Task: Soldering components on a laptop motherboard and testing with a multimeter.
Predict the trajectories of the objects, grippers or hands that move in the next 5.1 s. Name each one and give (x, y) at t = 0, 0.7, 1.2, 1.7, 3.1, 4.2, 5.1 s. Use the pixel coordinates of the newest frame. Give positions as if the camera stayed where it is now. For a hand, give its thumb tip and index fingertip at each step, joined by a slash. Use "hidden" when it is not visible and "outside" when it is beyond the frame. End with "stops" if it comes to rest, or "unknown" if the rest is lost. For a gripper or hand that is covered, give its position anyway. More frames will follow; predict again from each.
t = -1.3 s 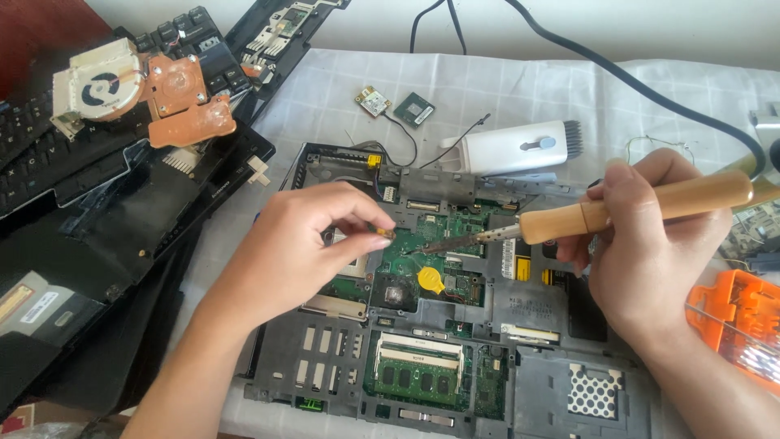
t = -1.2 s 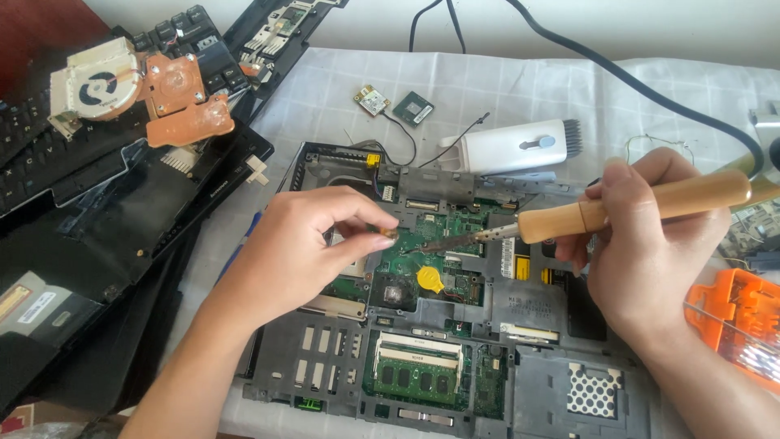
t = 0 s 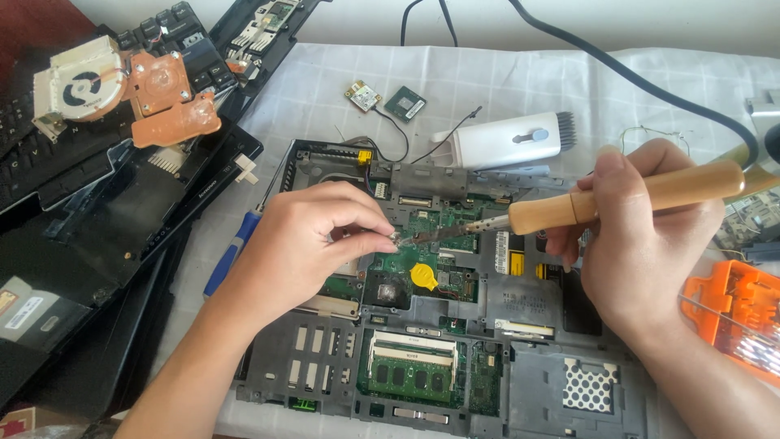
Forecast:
small coil of solder wire: (394, 239) (385, 232) (376, 227) (375, 224) (370, 219) (385, 241) (385, 244)
left hand: (393, 246)/(394, 239) (385, 239)/(384, 234) (377, 236)/(372, 229) (374, 236)/(367, 222) (369, 229)/(359, 215) (382, 256)/(379, 238) (384, 255)/(384, 243)

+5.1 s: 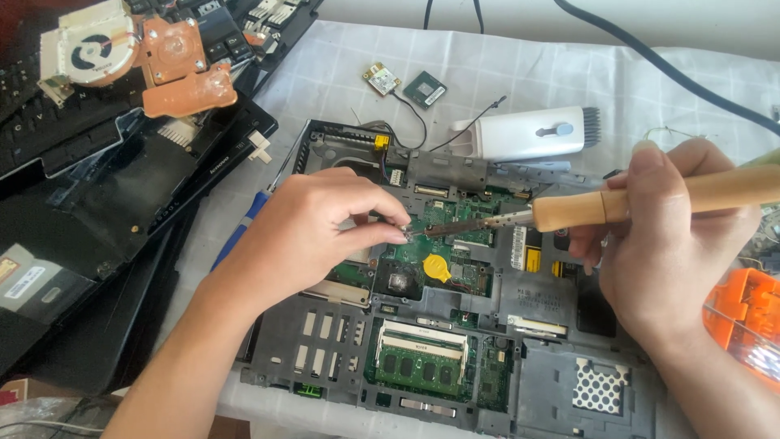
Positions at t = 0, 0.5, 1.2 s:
small coil of solder wire: (403, 230) (403, 226) (401, 214)
left hand: (402, 242)/(402, 229) (397, 235)/(406, 217) (396, 222)/(399, 210)

